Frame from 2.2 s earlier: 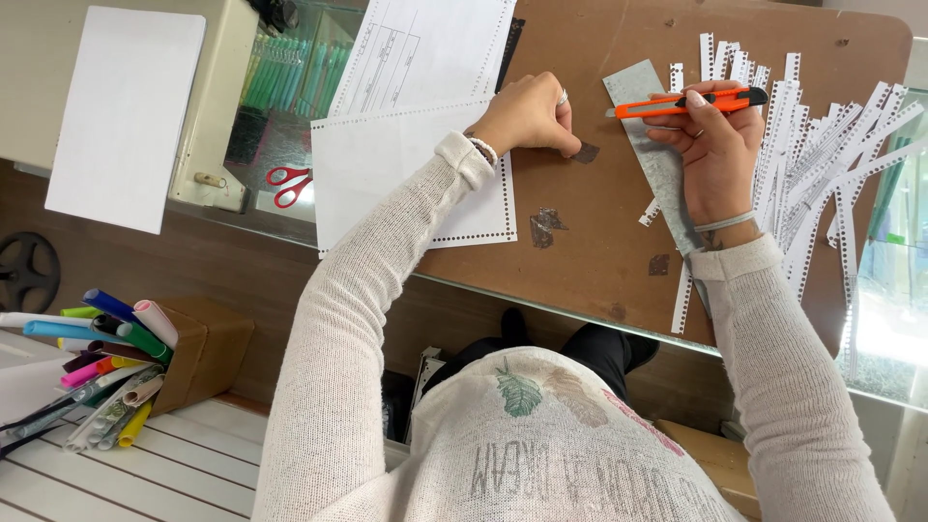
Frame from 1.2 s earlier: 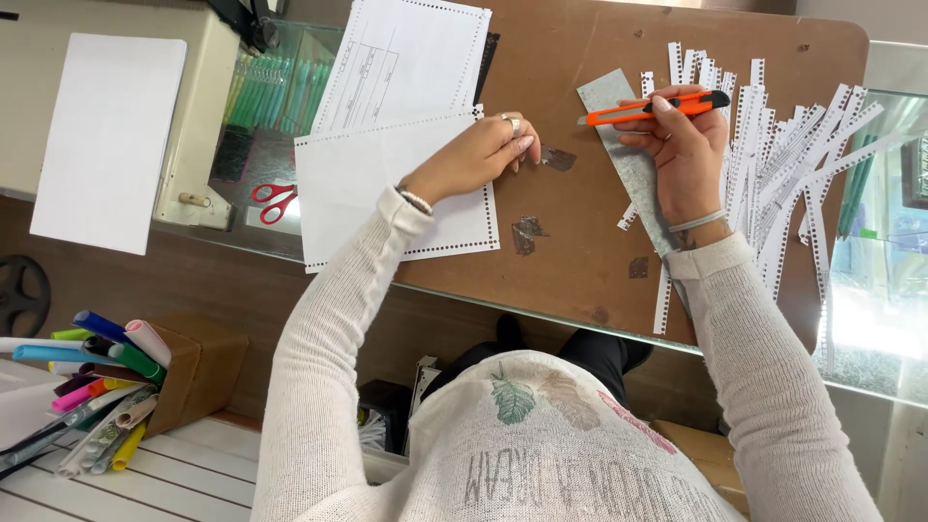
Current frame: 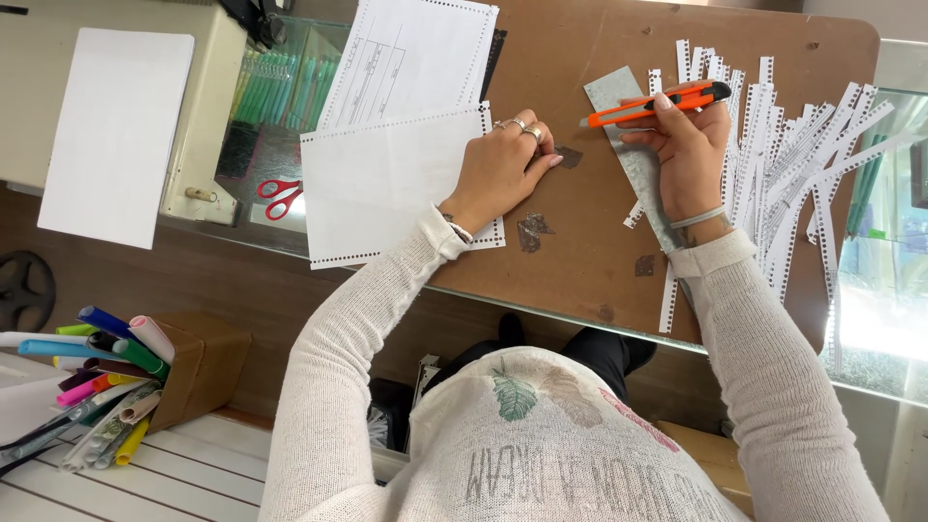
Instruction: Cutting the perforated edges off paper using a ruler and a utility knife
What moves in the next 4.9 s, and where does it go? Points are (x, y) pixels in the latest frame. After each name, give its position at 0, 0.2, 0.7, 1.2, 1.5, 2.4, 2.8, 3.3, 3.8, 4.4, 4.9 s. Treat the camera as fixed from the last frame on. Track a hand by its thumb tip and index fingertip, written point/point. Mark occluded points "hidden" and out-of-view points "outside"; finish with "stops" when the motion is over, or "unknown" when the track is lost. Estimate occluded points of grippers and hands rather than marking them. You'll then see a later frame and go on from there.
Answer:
orange utility knife: (657, 104) (661, 106) (665, 105) (676, 102) (683, 99) stops
left hand: (558, 154)/(541, 157) (555, 149)/(540, 154) (555, 130)/(536, 141) (556, 146)/(545, 143) (551, 140)/(539, 148) (548, 127)/(535, 137) (566, 154)/(550, 141) (558, 146)/(547, 154) (555, 143)/(545, 151) (539, 106)/(531, 126) (541, 111)/(540, 114)
right hand: (661, 98)/(672, 99) (663, 98)/(671, 103) (667, 98)/(675, 103) (681, 95)/(690, 93) (688, 91)/(695, 91) stops

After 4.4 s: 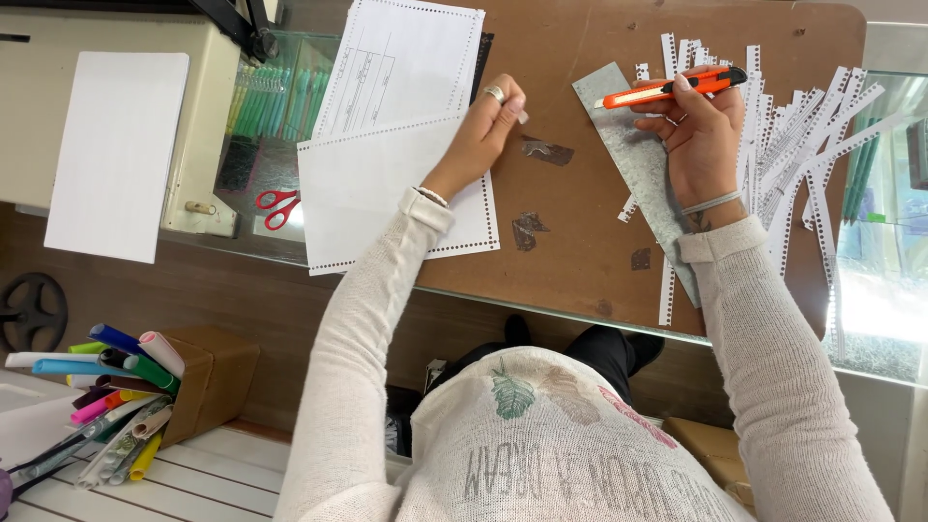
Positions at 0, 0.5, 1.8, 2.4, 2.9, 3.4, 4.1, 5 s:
orange utility knife: (673, 88) (671, 90) (623, 120) (594, 146) (593, 144) (590, 142) (643, 108) (634, 117)
left hand: (525, 104)/(518, 124) (527, 109)/(526, 112) (532, 138)/(517, 144) (533, 139)/(522, 146) (538, 140)/(524, 147) (542, 168)/(521, 151) (525, 141)/(529, 140) (520, 111)/(522, 120)
right hand: (676, 81)/(684, 81) (676, 82)/(683, 80) (610, 118)/(632, 113) (586, 161)/(588, 146) (581, 158)/(582, 144) (583, 154)/(585, 142) (640, 110)/(645, 110) (634, 118)/(636, 116)

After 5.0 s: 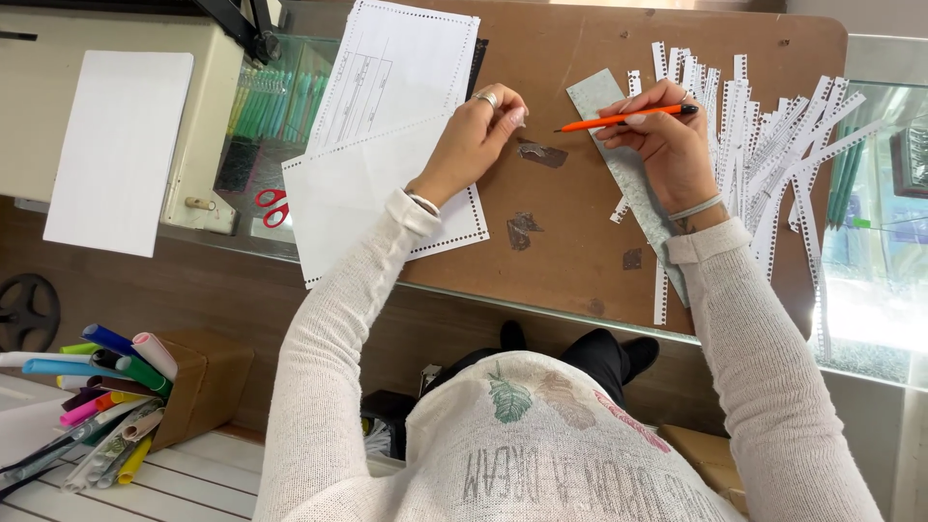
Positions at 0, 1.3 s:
orange utility knife: (628, 119) (592, 141)
left hand: (518, 112)/(519, 121) (530, 129)/(526, 139)
right hand: (628, 120)/(630, 118) (586, 145)/(595, 143)

